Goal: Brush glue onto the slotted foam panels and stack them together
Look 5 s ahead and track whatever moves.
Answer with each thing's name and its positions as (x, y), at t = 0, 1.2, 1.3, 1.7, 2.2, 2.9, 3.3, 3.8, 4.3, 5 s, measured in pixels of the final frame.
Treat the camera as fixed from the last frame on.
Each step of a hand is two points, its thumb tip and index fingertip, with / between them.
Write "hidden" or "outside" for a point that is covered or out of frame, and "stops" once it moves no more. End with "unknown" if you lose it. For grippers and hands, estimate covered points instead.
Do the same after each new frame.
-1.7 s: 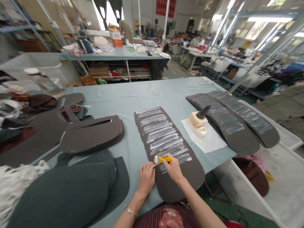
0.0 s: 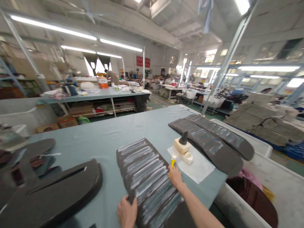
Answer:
yellow-handled glue brush: (173, 163) (180, 161) (186, 164) (231, 171) (232, 136) (196, 106) (194, 112) (193, 100) (157, 135) (155, 137)
long stack of glue-streaked foam panels: (159, 198) (164, 187) (170, 197) outside (228, 165) (194, 125) (190, 129) (188, 127) stops
short stack of glue-streaked foam panels: (136, 156) (136, 156) (136, 156) (136, 156) (136, 156) (136, 156) (136, 156) (136, 156) (144, 165) (143, 164)
right hand: (171, 172)/(170, 169) (181, 177)/(176, 172) (188, 179)/(182, 173) (231, 190)/(226, 185) (232, 146)/(229, 144) (196, 112)/(194, 112) (192, 116)/(192, 116) (190, 106)/(191, 107) (155, 141)/(156, 139) (153, 146)/(152, 144)

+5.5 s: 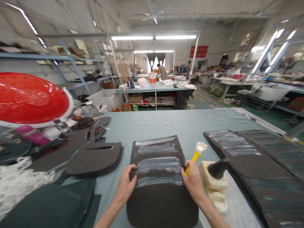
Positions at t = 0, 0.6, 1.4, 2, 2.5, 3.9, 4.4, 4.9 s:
yellow-handled glue brush: (195, 157) outside outside (297, 164) (261, 159) (295, 166) (290, 164) (282, 159)
short stack of glue-streaked foam panels: (161, 182) outside outside outside (300, 196) stops
left hand: (134, 175)/(136, 168) outside/(264, 227) (261, 187)/(257, 178) (253, 184)/(253, 177) (257, 182)/(255, 176) (254, 182)/(254, 175) (254, 177)/(253, 174) (247, 173)/(246, 167)
right hand: (184, 168)/(184, 167) outside outside (294, 162)/(289, 160) (263, 157)/(261, 158) (293, 166)/(290, 166) (290, 165)/(287, 164) (281, 159)/(278, 159)

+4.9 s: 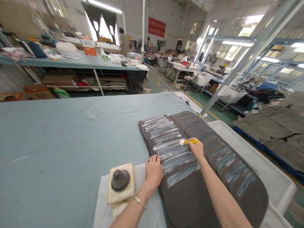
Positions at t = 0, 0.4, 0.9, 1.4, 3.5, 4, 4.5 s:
yellow-handled glue brush: (189, 142) (187, 142) (176, 167) (190, 162) hidden hidden hidden
left hand: (160, 166)/(161, 158) (159, 164)/(160, 158) (164, 186)/(167, 179) (166, 188)/(168, 180) unknown
right hand: (188, 142)/(187, 141) (188, 141)/(187, 141) (180, 166)/(178, 165) (192, 165)/(190, 165) unknown

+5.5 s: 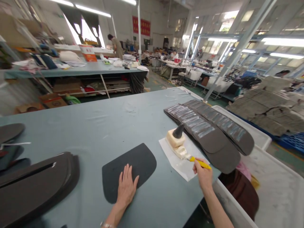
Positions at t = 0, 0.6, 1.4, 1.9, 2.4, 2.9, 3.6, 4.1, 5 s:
yellow-handled glue brush: (198, 161) (195, 157) (92, 184) outside outside (41, 157) outside (17, 197) outside
dark green fabric piece: (129, 169) (126, 163) stops
left hand: (137, 177)/(132, 168) (130, 198)/(125, 209) (21, 224)/(18, 212) outside outside outside outside outside outside
right hand: (195, 160)/(195, 159) (192, 155)/(191, 155) unknown

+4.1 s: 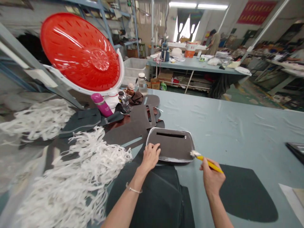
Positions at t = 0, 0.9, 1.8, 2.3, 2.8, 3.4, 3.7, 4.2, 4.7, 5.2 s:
yellow-handled glue brush: (205, 161) (171, 134) (200, 152) (204, 155) (245, 171) (289, 189) (286, 189) stops
slotted dark grey foam panel: (171, 145) (171, 145) (168, 145) (181, 158) (237, 204) (239, 192) (239, 192) (242, 192) (242, 191) (245, 193)
left hand: (159, 149)/(160, 145) (162, 152)/(162, 145) (189, 144)/(186, 143) (183, 163)/(186, 154) (232, 201)/(228, 189) (223, 187)/(216, 181) (221, 184)/(213, 173) (221, 182)/(212, 173) (217, 181)/(211, 175) (218, 182)/(212, 176)
right hand: (204, 158)/(204, 159) (172, 134)/(170, 134) (194, 152)/(192, 148) (196, 151)/(194, 152) unknown

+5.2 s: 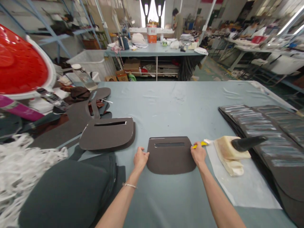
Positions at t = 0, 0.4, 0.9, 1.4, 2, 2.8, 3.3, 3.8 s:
yellow-handled glue brush: (201, 144) (201, 144) (201, 144) (208, 147) (126, 173) (166, 165) (179, 163) (202, 156)
dark green fabric piece: hidden hidden hidden (74, 196) (93, 198) (140, 183) (150, 178) (173, 174)
left hand: (148, 153)/(145, 149) (148, 153)/(145, 150) (149, 154)/(146, 150) (121, 165)/(119, 160) (95, 186)/(93, 182) (113, 178)/(111, 168) (123, 172)/(124, 169) (149, 174)/(147, 165)
right hand: (193, 146)/(195, 145) (194, 147)/(195, 145) (194, 147)/(195, 145) (196, 150)/(198, 148) (115, 191)/(121, 188) (165, 183)/(159, 180) (176, 176)/(172, 173) (196, 163)/(194, 161)

